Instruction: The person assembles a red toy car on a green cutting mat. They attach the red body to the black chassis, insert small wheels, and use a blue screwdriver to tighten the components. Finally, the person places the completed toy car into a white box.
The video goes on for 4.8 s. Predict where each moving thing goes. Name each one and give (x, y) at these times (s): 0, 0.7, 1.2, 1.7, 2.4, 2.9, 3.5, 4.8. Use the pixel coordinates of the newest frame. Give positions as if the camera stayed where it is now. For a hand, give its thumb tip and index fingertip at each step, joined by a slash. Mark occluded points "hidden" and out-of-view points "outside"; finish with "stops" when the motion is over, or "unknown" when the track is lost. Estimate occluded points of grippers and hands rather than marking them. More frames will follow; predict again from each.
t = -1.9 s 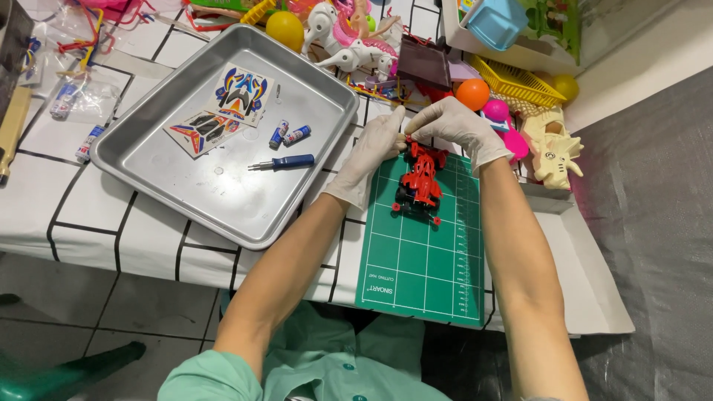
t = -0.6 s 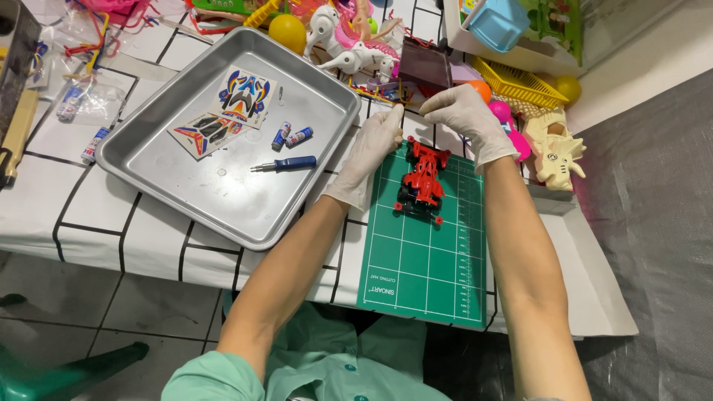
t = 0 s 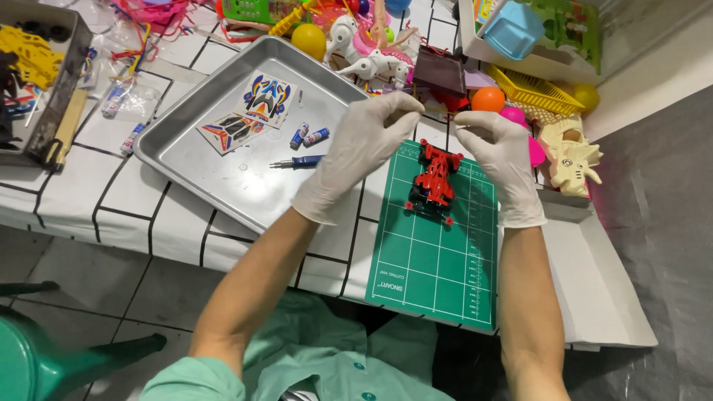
blue-handled screwdriver: (301, 163) (320, 153) (411, 153) (493, 154) (493, 168) (482, 178) stops
left hand: (415, 118)/(425, 110) (305, 159)/(310, 149) (400, 142)/(414, 133) (253, 145)/(265, 138) (356, 158)/(368, 149) (453, 170)/(460, 154) (455, 174)/(459, 152) (455, 169)/(464, 151)
right hand: (459, 130)/(455, 112) (412, 172)/(408, 162) (402, 162)/(407, 133) (499, 161)/(502, 143) (492, 174)/(494, 155) (485, 181)/(488, 170) (483, 180)/(485, 170) (481, 179)/(483, 165)

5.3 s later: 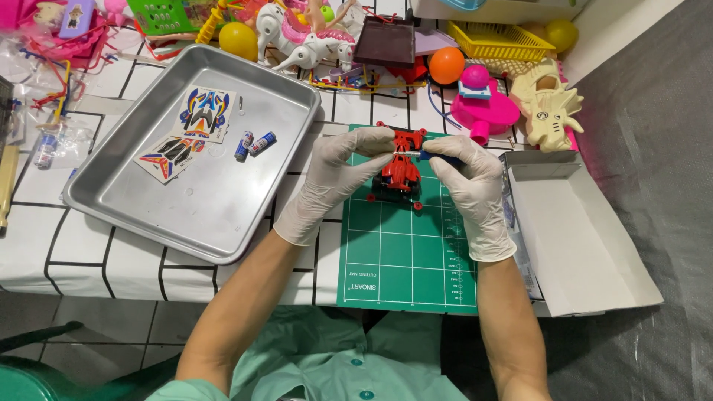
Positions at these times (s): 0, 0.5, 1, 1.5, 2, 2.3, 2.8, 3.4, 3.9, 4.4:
blue-handled screwdriver: (426, 155) (425, 155) (421, 162) (396, 167) (376, 173) (375, 175) (375, 176) (375, 176) (372, 180) (369, 184)
left hand: (395, 154)/(399, 138) (392, 155)/(398, 134) (363, 173)/(362, 173) (362, 176)/(365, 178) (363, 178)/(366, 182) (361, 178)/(366, 182) (363, 186)/(369, 186) (364, 205)/(371, 194) stops
right hand: (428, 157)/(426, 145) (428, 157)/(426, 146) (412, 166)/(427, 129) (388, 170)/(403, 124) (368, 180)/(367, 149) (367, 180)/(365, 151) (365, 183)/(362, 154) (365, 185)/(361, 158) (365, 185)/(360, 162) (374, 183)/(360, 165)

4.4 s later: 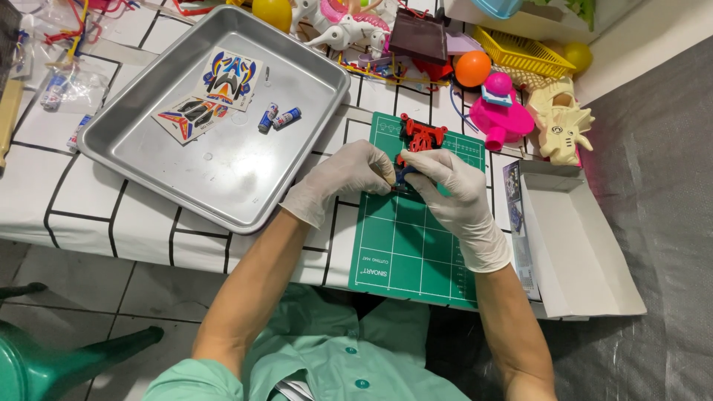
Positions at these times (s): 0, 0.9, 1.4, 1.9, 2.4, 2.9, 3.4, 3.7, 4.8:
blue-handled screwdriver: (407, 173) (404, 178) (402, 179) (403, 179) (402, 182) (403, 183) (406, 184) (428, 178) (485, 152)
left hand: (388, 193)/(395, 183) (387, 192)/(394, 186) (387, 192)/(396, 185) (386, 192)/(393, 187) (388, 192)/(394, 187) (389, 191)/(394, 188) (391, 189)/(396, 185) (390, 189)/(395, 185) (198, 141)/(202, 130)
right hand: (410, 172)/(403, 153) (412, 176)/(403, 158) (407, 179)/(401, 164) (407, 180)/(400, 158) (399, 185)/(394, 159) (404, 185)/(397, 159) (397, 190)/(395, 171) (411, 179)/(412, 163) (473, 155)/(481, 139)

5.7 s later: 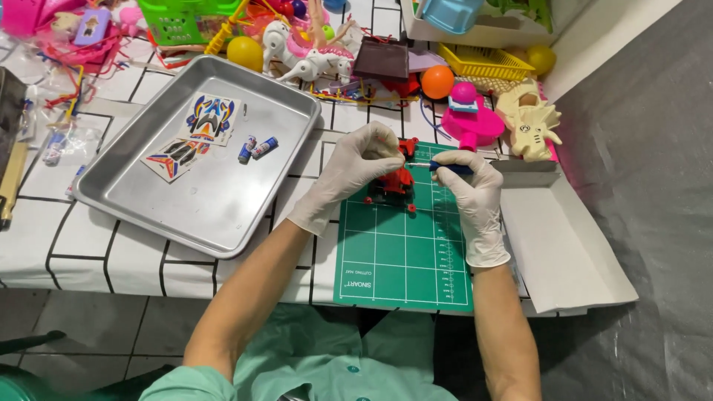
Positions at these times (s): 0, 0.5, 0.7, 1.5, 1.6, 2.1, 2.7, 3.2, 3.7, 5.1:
blue-handled screwdriver: (442, 167) (439, 168) (439, 168) (438, 168) (437, 167) (435, 168) (438, 167) (459, 188) (436, 193) (421, 195)
left hand: (408, 165)/(402, 143) (405, 168)/(402, 148) (406, 168)/(403, 148) (405, 168)/(403, 148) (404, 167)/(402, 149) (402, 160)/(406, 150) (402, 162)/(408, 145) (405, 210)/(413, 190) (407, 218)/(411, 197) (406, 212)/(404, 201)
right hand: (436, 170)/(438, 160) (432, 170)/(435, 162) (431, 170)/(433, 162) (432, 170)/(434, 162) (430, 169)/(434, 161) (429, 170)/(429, 160) (429, 169)/(436, 155) (445, 193)/(465, 163) (430, 197)/(438, 168) (427, 195)/(417, 174)

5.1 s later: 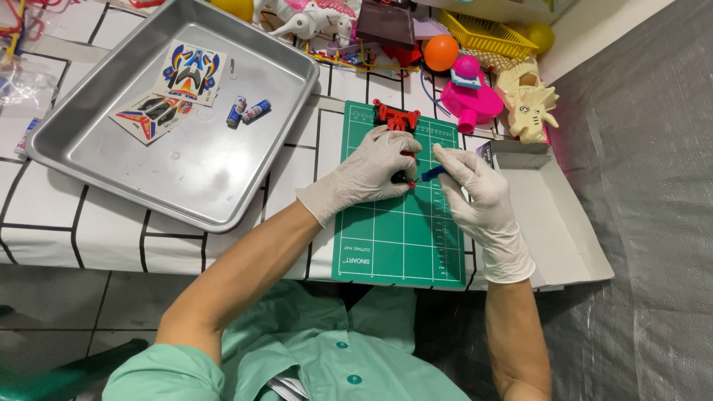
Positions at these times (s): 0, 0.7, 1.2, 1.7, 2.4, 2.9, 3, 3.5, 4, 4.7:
blue-handled screwdriver: (433, 173) (432, 174) (434, 173) (436, 173) (436, 173) (441, 174) (442, 174) (466, 157) (480, 130) (474, 93)
left hand: (407, 188)/(406, 178) (407, 187)/(406, 178) (406, 188)/(406, 178) (406, 187)/(407, 179) (407, 188)/(408, 178) (405, 193)/(415, 172) (398, 181)/(407, 159) (222, 84)/(222, 78) (266, 70)/(261, 63) (431, 108)/(428, 81)
right hand: (439, 173)/(433, 151) (433, 175)/(431, 154) (437, 173)/(437, 148) (427, 176)/(432, 143) (431, 174)/(436, 137) (434, 177)/(440, 142) (437, 174)/(442, 142) (464, 156)/(480, 124) (488, 120)/(507, 93) (473, 93)/(494, 72)

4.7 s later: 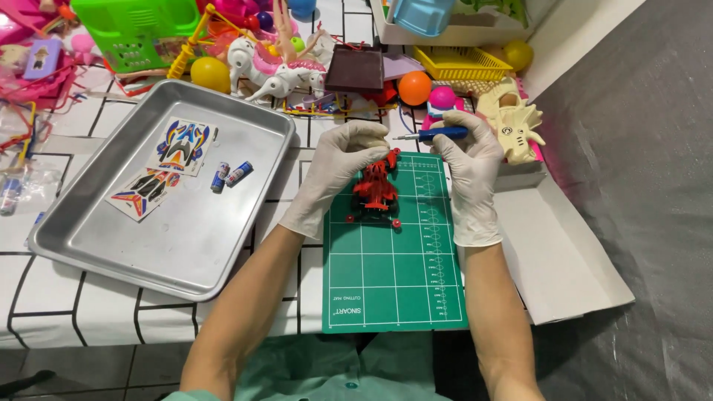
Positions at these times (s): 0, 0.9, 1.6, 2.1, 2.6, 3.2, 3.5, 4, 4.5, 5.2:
blue-handled screwdriver: (435, 134) (432, 140) (432, 141) (431, 142) (428, 142) (429, 138) (439, 132) (413, 128) (411, 129) (407, 130)
left hand: (392, 154)/(387, 128) (394, 152)/(387, 132) (394, 151)/(387, 133) (394, 152)/(387, 133) (391, 146)/(386, 134) (392, 145)/(387, 125) (379, 147)/(381, 131) (381, 162)/(384, 147) (379, 164)/(382, 152) (379, 165)/(381, 154)
right hand: (433, 134)/(450, 111) (428, 141)/(445, 122) (429, 140)/(446, 120) (427, 141)/(445, 122) (423, 142)/(442, 122) (429, 136)/(453, 108) (434, 131)/(463, 106) (409, 130)/(421, 102) (408, 132)/(417, 106) (407, 127)/(415, 101)

